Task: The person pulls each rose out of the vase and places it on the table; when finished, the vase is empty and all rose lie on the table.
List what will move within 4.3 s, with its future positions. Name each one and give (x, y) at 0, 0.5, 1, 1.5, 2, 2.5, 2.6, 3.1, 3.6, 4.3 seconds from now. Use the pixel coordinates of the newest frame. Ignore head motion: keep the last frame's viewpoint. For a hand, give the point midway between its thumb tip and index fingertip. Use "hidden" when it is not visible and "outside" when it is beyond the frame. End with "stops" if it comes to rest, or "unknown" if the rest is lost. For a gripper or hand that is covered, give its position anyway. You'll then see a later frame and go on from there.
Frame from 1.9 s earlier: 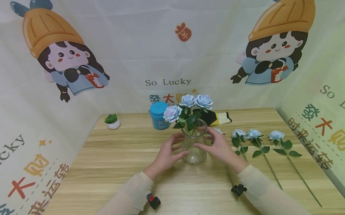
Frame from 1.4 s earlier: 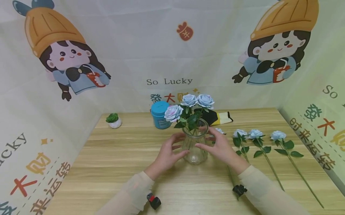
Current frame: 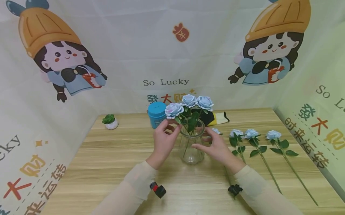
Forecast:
pale blue rose with leaves: (181, 122) (181, 121) (176, 111) (165, 97) (148, 85) (153, 125) (153, 131) (159, 145) (164, 152) (164, 156)
left hand: (176, 123) (175, 121) (170, 110) (158, 95) (142, 83) (148, 116) (149, 120) (155, 134) (159, 140) (160, 144)

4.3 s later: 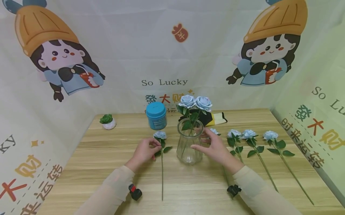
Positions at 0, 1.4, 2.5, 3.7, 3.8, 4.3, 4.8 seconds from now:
pale blue rose with bare stem: (190, 117) (190, 117) (189, 117) (187, 113) (187, 115) (187, 117) (183, 112)
left hand: (158, 144) (187, 121) (184, 115) (181, 108) (182, 111) (181, 113) (177, 106)

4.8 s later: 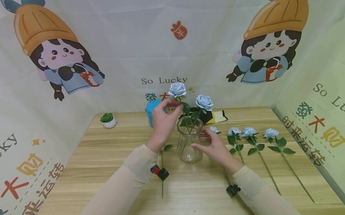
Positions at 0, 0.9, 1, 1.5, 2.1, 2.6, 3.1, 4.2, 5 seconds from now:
pale blue rose with bare stem: (183, 110) (160, 84) (154, 82) (148, 98) (142, 124) (140, 147) (139, 155) (137, 149) (137, 149)
left hand: (177, 104) (153, 76) (147, 73) (143, 86) (140, 111) (138, 130) (138, 138) (139, 138) (191, 131)

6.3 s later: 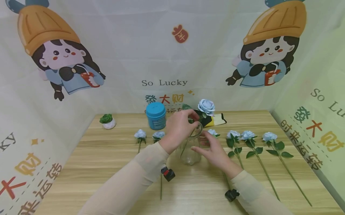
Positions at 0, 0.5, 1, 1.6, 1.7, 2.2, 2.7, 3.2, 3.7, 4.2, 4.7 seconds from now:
pale blue rose with leaves: (199, 121) (201, 120) (199, 117) (191, 113) (189, 112) (180, 106) (170, 97) (154, 90) (142, 109) (127, 136) (116, 154)
left hand: (193, 120) (195, 119) (193, 115) (187, 108) (185, 107) (175, 100) (163, 88) (148, 83) (138, 102) (127, 123) (119, 139)

